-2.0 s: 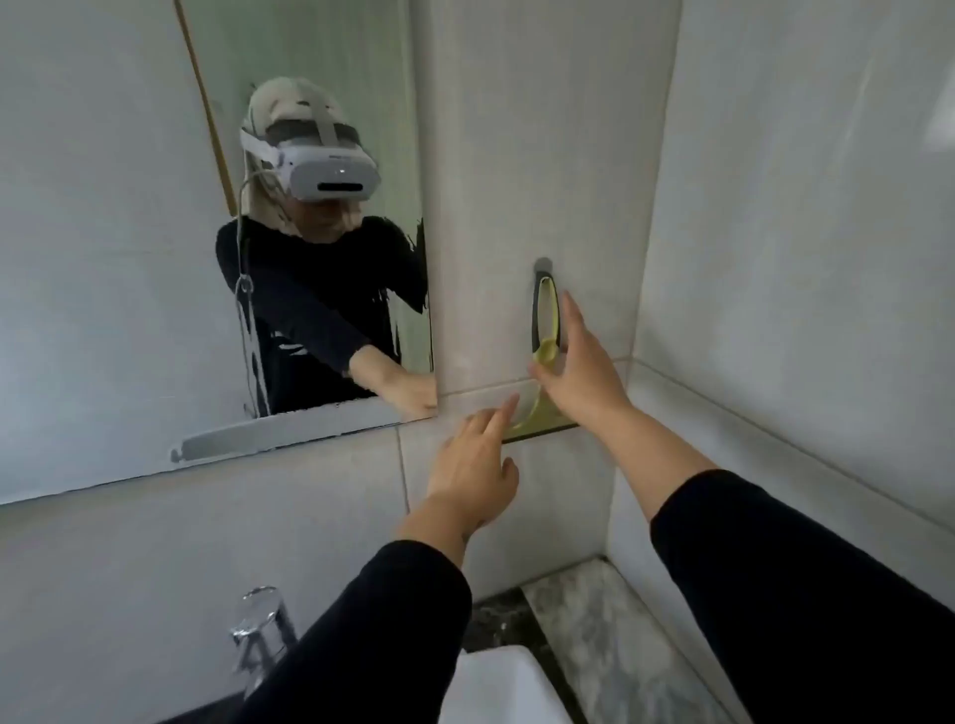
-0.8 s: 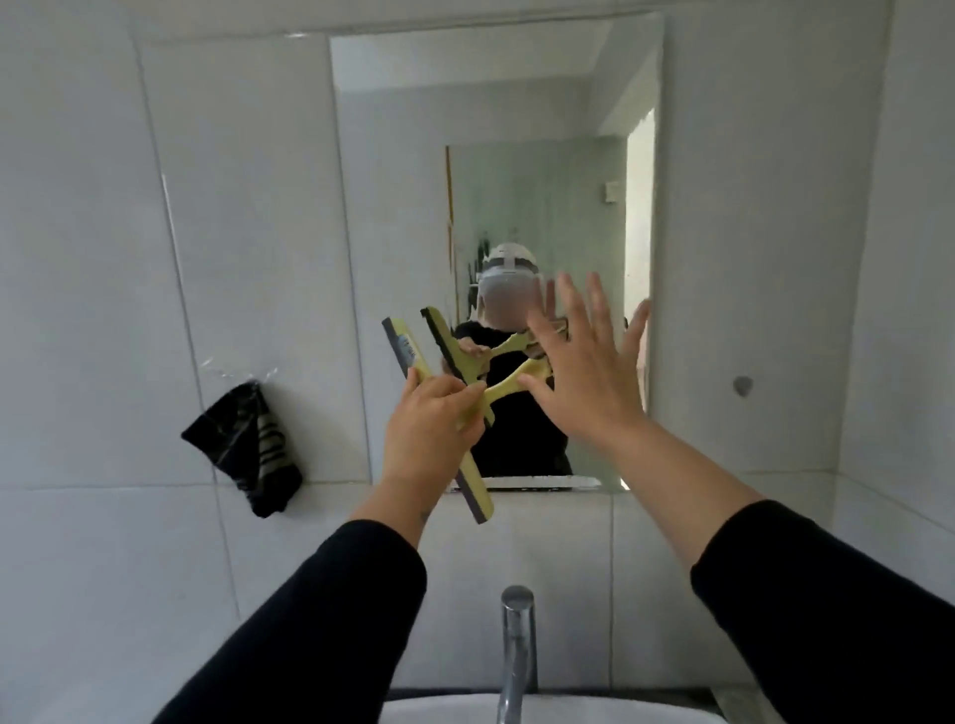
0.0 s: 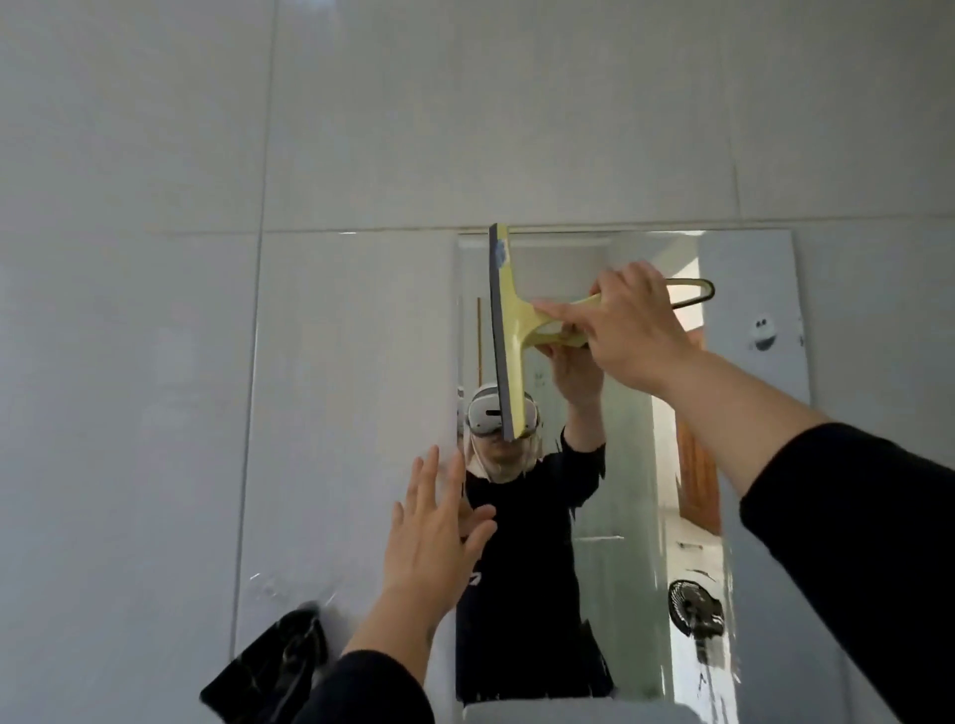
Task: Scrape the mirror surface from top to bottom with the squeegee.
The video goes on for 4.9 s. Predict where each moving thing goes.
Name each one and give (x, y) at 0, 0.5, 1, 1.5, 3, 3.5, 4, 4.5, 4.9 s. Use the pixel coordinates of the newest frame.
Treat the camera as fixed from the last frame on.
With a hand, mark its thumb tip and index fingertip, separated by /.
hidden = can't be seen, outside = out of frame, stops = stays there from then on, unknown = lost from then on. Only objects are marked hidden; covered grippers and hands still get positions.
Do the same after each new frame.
yellow squeegee: (552, 321) (519, 308) (618, 308) (711, 309) (808, 406) (716, 424) (576, 424) (551, 456) (565, 503)
left hand: (490, 512)/(452, 441) (507, 522)/(455, 442) (565, 504)/(509, 426) (602, 522)/(533, 433) (553, 518)/(476, 438) (535, 542)/(462, 453) (498, 561)/(439, 473) (492, 574)/(414, 493) (494, 585)/(414, 497)
right hand: (580, 302)/(533, 284) (543, 292)/(502, 272) (648, 296)/(601, 276) (758, 303)/(698, 276) (831, 423)/(841, 390) (722, 437)/(741, 416) (566, 444)/(596, 403) (549, 481)/(561, 422) (589, 531)/(555, 468)

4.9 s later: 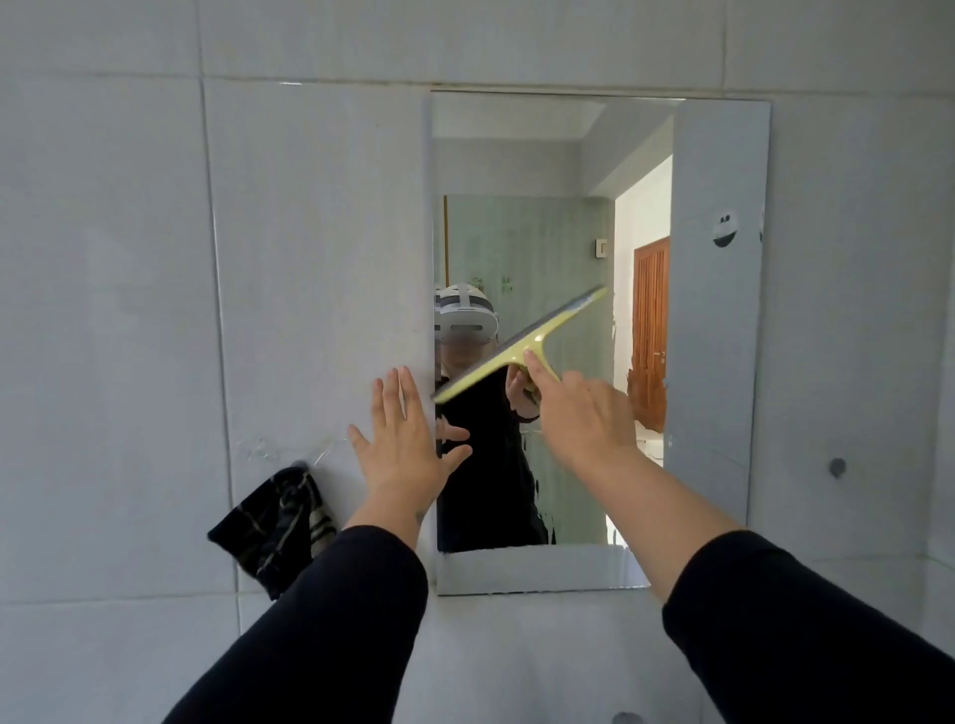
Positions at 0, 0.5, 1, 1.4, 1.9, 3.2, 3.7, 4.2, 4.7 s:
yellow squeegee: (537, 364) (484, 370) (529, 374) (612, 372) (680, 375) (758, 413) (707, 465) (638, 495) (588, 498)
left hand: (471, 440)/(395, 366) (479, 453)/(406, 377) (500, 463)/(434, 381) (550, 457)/(490, 373) (627, 448)/(577, 363) (646, 464)/(601, 379) (625, 469)/(587, 386) (504, 516)/(468, 427) (495, 516)/(466, 429)
right hand: (558, 386)/(529, 334) (510, 375)/(458, 347) (555, 372)/(506, 348) (649, 376)/(589, 342) (717, 380)/(661, 345) (775, 442)/(783, 397) (706, 488)/(733, 448) (628, 521)/(661, 477) (577, 524)/(611, 482)

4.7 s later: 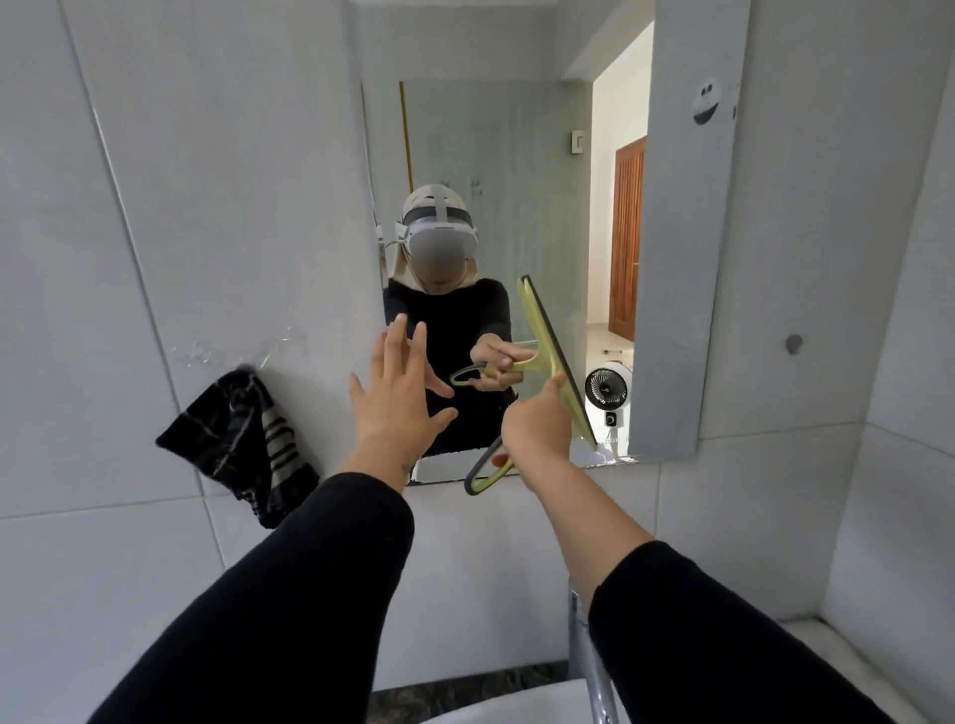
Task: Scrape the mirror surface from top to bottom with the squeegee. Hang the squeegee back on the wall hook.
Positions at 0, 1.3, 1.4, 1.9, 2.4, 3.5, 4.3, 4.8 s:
yellow squeegee: (545, 382) (488, 444) (502, 449) (561, 436) (606, 423) (727, 413) (731, 432) (805, 432)
left hand: (453, 407)/(417, 321) (438, 358)/(411, 262) (437, 360)/(411, 263) (433, 357)/(411, 264) (538, 369)/(536, 285) (550, 374)/(549, 289) (669, 428)/(686, 410) (745, 442)/(759, 428)
right hand: (533, 407)/(569, 366) (512, 486)/(475, 421) (532, 485)/(483, 429) (591, 442)/(536, 412) (650, 425)/(593, 398) (790, 418)/(725, 391) (797, 412)/(746, 417) (864, 335)/(934, 286)

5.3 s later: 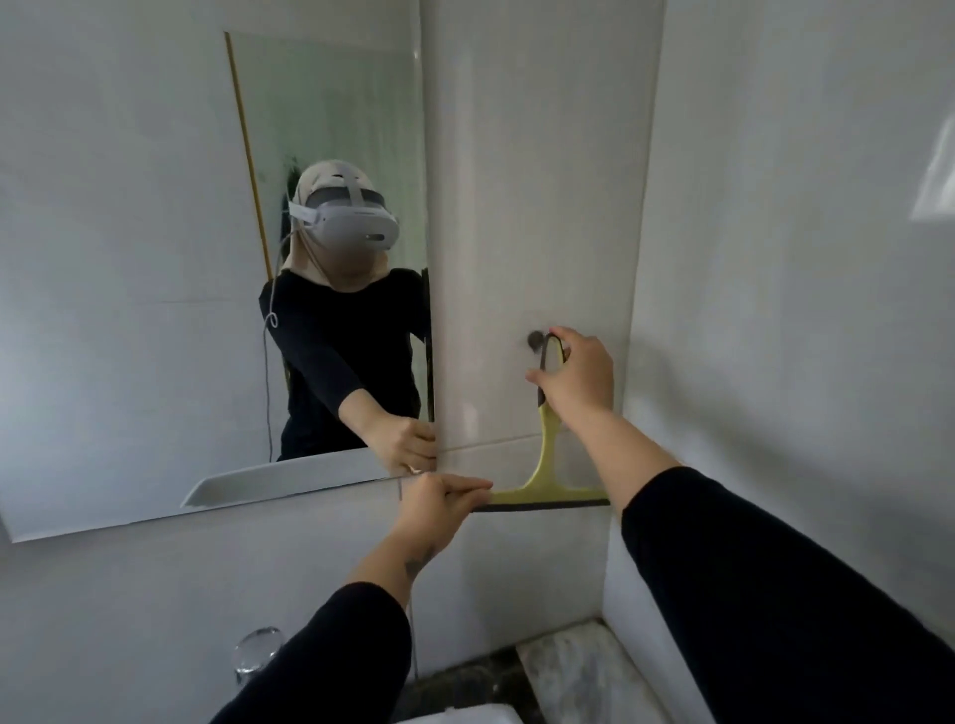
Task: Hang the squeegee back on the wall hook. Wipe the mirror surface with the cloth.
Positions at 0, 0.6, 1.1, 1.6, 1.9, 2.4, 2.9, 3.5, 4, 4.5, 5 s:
yellow squeegee: (548, 451) (536, 453) (518, 449) stops
black plaid cloth: outside outside outside outside outside outside outside (133, 390) (76, 186) outside outside
left hand: (488, 492)/(490, 483) (479, 500)/(479, 491) (323, 494)/(330, 477) outside outside outside outside (20, 306)/(67, 310) outside outside outside
right hand: (527, 370)/(550, 326) (512, 387)/(541, 343) (394, 445)/(376, 421) outside outside outside outside outside/(74, 301) outside outside outside

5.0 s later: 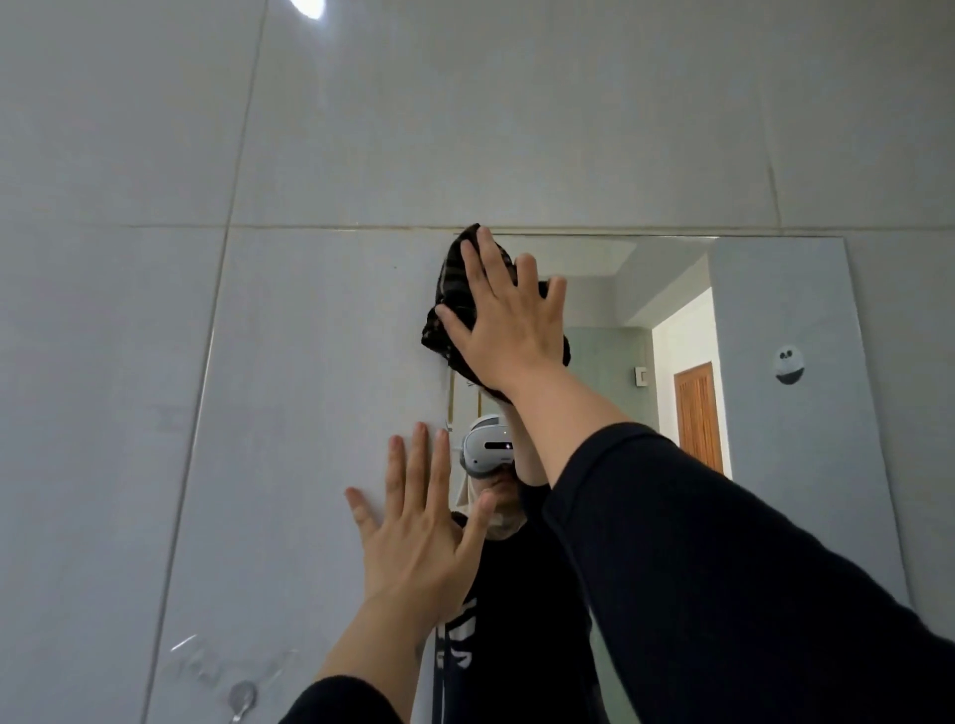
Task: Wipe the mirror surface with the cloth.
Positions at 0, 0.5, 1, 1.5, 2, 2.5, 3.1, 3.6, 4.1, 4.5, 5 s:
black plaid cloth: (489, 316) (649, 306) (815, 314) (833, 415) (641, 391) (502, 474) (779, 504) (906, 615) (711, 595) (532, 606) (542, 696)
left hand: (485, 491)/(431, 426) (513, 485)/(440, 426) (547, 495)/(445, 428) (550, 502)/(446, 428) (503, 521)/(437, 440) (471, 602)/(390, 513) (530, 609)/(439, 524) (540, 613)/(448, 525) (489, 650)/(427, 547) (455, 699)/(387, 585) outside/(418, 609)
right hand: (444, 305)/(475, 239) (611, 281)/(639, 227) (775, 281)/(815, 232) (799, 384)/(847, 348) (584, 381)/(619, 320) (450, 485)/(463, 406) (720, 493)/(745, 425) (847, 595)/(883, 534) (648, 583)/(673, 510) (479, 608)/(502, 519) (495, 716)/(499, 612)

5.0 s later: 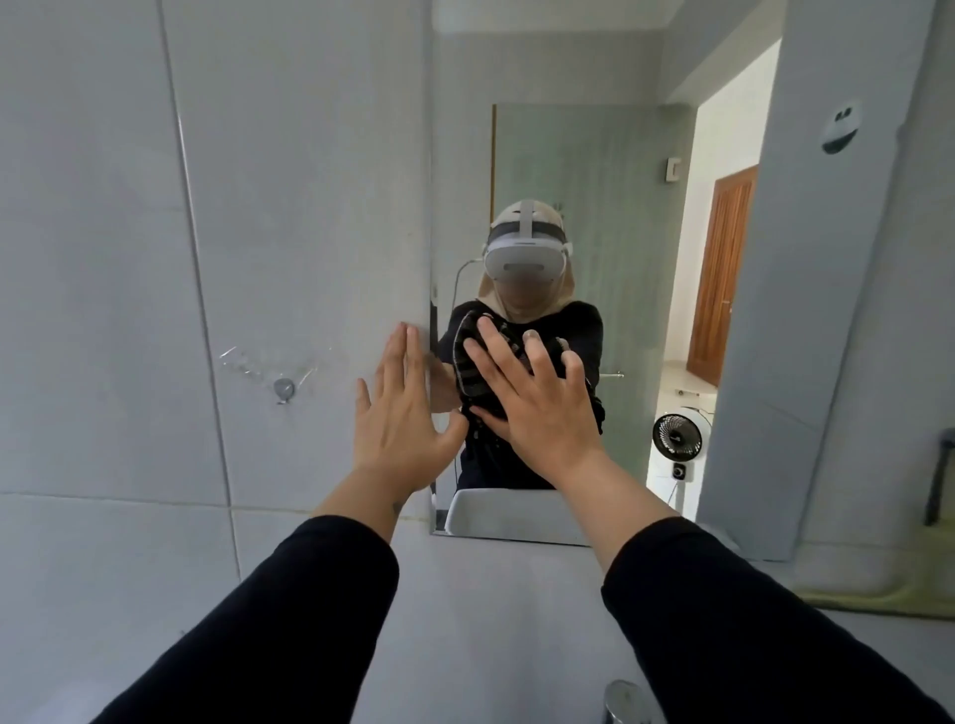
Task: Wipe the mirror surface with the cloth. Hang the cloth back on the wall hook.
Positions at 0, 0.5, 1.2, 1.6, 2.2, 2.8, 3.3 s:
black plaid cloth: (510, 375) (691, 386) (750, 474) (596, 449) (464, 534) (324, 497) (258, 464)
left hand: (465, 407)/(413, 324) (495, 409)/(426, 335) (490, 406)/(430, 337) (451, 465)/(408, 396) (391, 495)/(377, 443) (290, 433)/(313, 415) (227, 419)/(234, 413)
right hand: (477, 401)/(482, 327) (651, 396)/(678, 331) (727, 472)/(773, 432) (556, 458)/(579, 399) (422, 574)/(424, 491) (332, 426)/(300, 417) (306, 382)/(271, 379)

